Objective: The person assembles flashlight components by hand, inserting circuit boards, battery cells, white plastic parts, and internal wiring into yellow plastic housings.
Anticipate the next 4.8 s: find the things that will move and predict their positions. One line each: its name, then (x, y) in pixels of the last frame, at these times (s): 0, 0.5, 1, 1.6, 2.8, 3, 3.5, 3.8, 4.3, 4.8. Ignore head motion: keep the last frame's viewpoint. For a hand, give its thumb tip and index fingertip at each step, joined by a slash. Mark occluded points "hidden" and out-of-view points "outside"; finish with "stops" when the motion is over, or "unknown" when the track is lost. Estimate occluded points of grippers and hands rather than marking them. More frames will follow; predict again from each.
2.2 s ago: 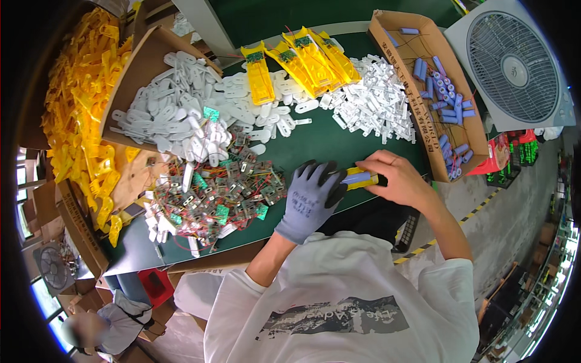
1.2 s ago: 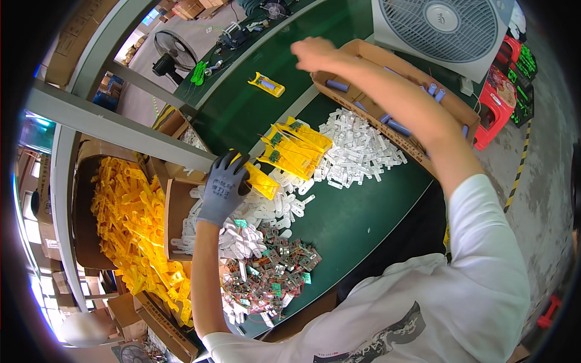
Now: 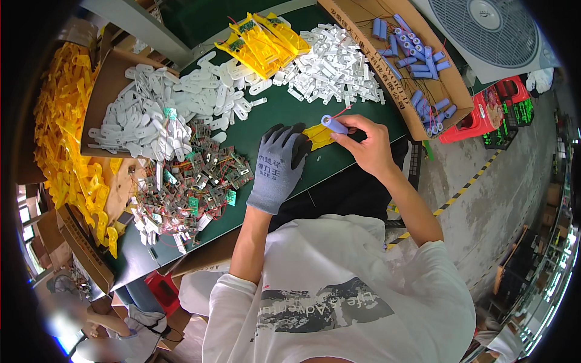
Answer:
yellow flashlight housing: (310, 139) (314, 147) (314, 154) (318, 157) (317, 159) (315, 159) (315, 158) (314, 160) (316, 160) outside
purple battery cell with wires: (335, 125) (330, 137) (327, 150) (325, 152) (320, 156) (318, 156) (318, 155) (318, 158) (319, 158) outside
small white plastic clip: hidden hidden hidden hidden (381, 126) (352, 145) (340, 145) (340, 150) (340, 151) hidden
left hand: (307, 150)/(303, 139) (303, 155)/(303, 145) (305, 165)/(304, 155) (311, 164)/(306, 154) (303, 172)/(295, 155) (303, 173)/(295, 154) (302, 173)/(297, 155) (302, 173)/(298, 157) (302, 173)/(296, 146) (305, 192)/(296, 166)
right hand: (334, 136)/(336, 122) (334, 149)/(335, 133) (332, 159)/(328, 145) (324, 159)/(320, 154) (390, 125)/(393, 114) (363, 141)/(362, 128) (346, 145)/(343, 136) (344, 147)/(339, 138) (338, 168)/(319, 145) (312, 5)/outside

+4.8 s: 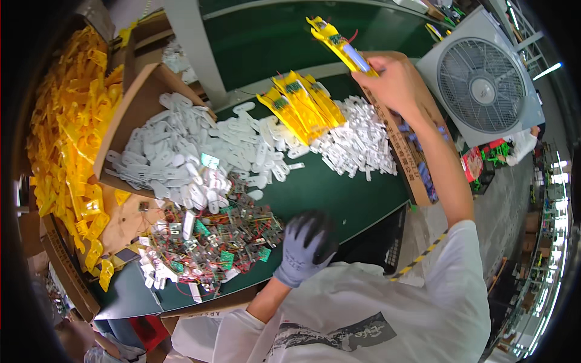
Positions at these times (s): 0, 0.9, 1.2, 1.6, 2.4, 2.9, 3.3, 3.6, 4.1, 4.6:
yellow flashlight housing: (343, 49) (304, 209) (277, 234) (266, 256) (297, 226) (313, 215) (311, 213) (314, 212) (317, 202) (327, 115)
purple battery cell with wires: (356, 58) (323, 226) (296, 255) (283, 279) hidden hidden hidden hidden hidden (343, 130)
flat white plastic piece: hidden hidden hidden (263, 145) (315, 223) (325, 202) (319, 204) (323, 202) hidden hidden
left hand: (329, 245)/(327, 223) (312, 216)/(270, 189) (284, 235)/(258, 217) (271, 254)/(246, 236) (302, 220)/(285, 198) (315, 212)/(308, 192) (312, 208)/(310, 195) (316, 211)/(313, 197) (322, 197)/(309, 179) (344, 147)/(310, 113)
right hand: (355, 77)/(364, 68) (318, 242)/(329, 216) (314, 268)/(310, 242) (260, 153)/(267, 142) (319, 219)/(323, 211) (322, 212)/(323, 189) (321, 215)/(317, 195) (324, 213)/(321, 192) (342, 221)/(335, 184) (341, 154)/(348, 123)

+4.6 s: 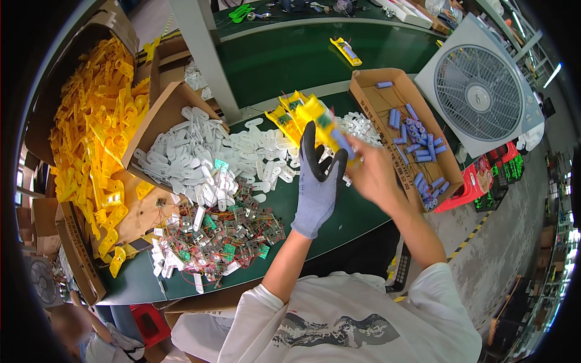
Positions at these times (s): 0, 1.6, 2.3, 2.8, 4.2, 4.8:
yellow flashlight housing: (329, 130) (322, 57) stops
yellow flashlight housing: (296, 107) (342, 207) (350, 210) (347, 212) (340, 220) (341, 219)
purple battery cell with wires: (342, 143) (326, 58) stops
purple battery cell with wires: hidden (403, 94) (428, 180) (361, 210) (350, 217) (348, 217)
small white plastic clip: hidden hidden hidden hidden (370, 179) (371, 208)
left hand: (340, 157)/(312, 127) (335, 222)/(337, 207) (341, 215)/(343, 209) (345, 218)/(343, 208) (336, 233)/(340, 217) (334, 229)/(333, 216)
right hand: (340, 165)/(347, 137) (397, 94)/(398, 90) (436, 179)/(428, 168) (359, 215)/(351, 203) (374, 176)/(374, 172) (377, 212)/(381, 207)

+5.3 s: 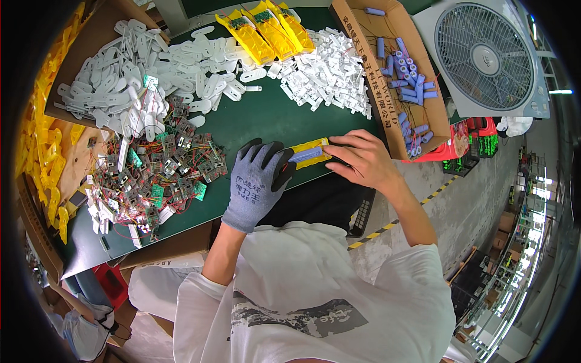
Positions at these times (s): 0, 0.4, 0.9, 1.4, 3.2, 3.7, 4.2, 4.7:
yellow flashlight housing: (296, 157) (293, 159) outside outside outside outside hidden hidden
yellow flashlight housing: (294, 28) (294, 28) (294, 28) (294, 28) (290, 88) (301, 130) (288, 123) (284, 132)
purple battery cell with wires: (306, 155) (303, 157) outside outside outside hidden hidden hidden
purple battery cell with wires: hidden hidden hidden hidden hidden hidden (435, 90) (316, 119)
left hand: (287, 169)/(288, 152) (286, 174)/(287, 147) (299, 193)/(298, 165) (295, 196)/(298, 172) outside (303, 142)/(308, 108) (294, 131)/(287, 118) (292, 133)/(294, 122)
right hand: (332, 159)/(332, 148) (320, 170)/(308, 143) outside outside (306, 118)/(315, 89) (416, 93)/(422, 82) (431, 94)/(441, 89) (311, 122)/(317, 112)

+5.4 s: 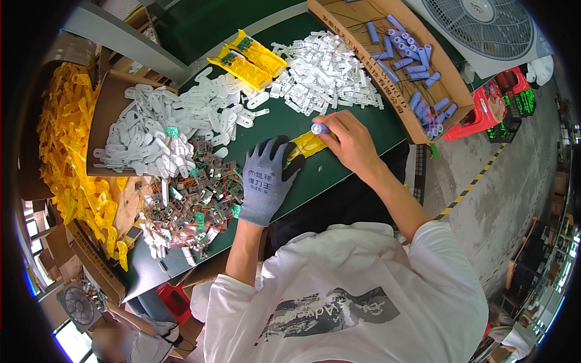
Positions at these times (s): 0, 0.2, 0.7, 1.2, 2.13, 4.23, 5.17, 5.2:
yellow flashlight housing: (295, 152) (295, 150) (299, 155) (296, 156) (302, 156) (307, 164) outside outside
purple battery cell with wires: (320, 129) (323, 128) (303, 145) (304, 149) (304, 152) (315, 163) outside outside
left hand: (295, 160)/(291, 146) (292, 160)/(290, 149) (290, 162)/(286, 151) (293, 164)/(290, 154) (296, 169)/(290, 154) (309, 187)/(300, 165) (286, 173)/(279, 167) (286, 167)/(279, 162)
right hand: (322, 134)/(319, 123) (324, 133)/(321, 122) (309, 152)/(303, 139) (317, 153)/(309, 144) (340, 100)/(342, 96) (339, 166)/(326, 143) (223, 6)/outside (222, 6)/outside

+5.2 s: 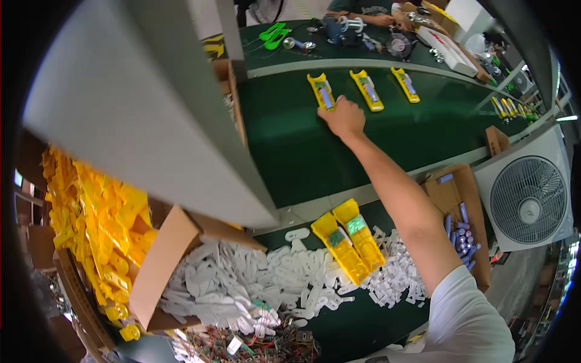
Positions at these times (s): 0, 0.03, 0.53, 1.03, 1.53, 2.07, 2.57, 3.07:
yellow flashlight housing: (321, 93) (323, 92) (356, 105) (356, 105) hidden hidden hidden hidden
purple battery cell with wires: (326, 97) (327, 98) (357, 106) (357, 106) hidden hidden hidden hidden
left hand: (315, 295)/(309, 287) (316, 290)/(311, 282) (297, 306)/(292, 300) (277, 340)/(270, 334) (307, 339)/(295, 329) (327, 349)/(321, 335) (300, 318)/(292, 309) (296, 312)/(289, 302)
right hand: (321, 111)/(340, 105) (320, 112)/(339, 106) (389, 154)/(395, 136) outside/(355, 361) outside/(343, 358) outside (342, 362)/(339, 351) (346, 351)/(343, 345)

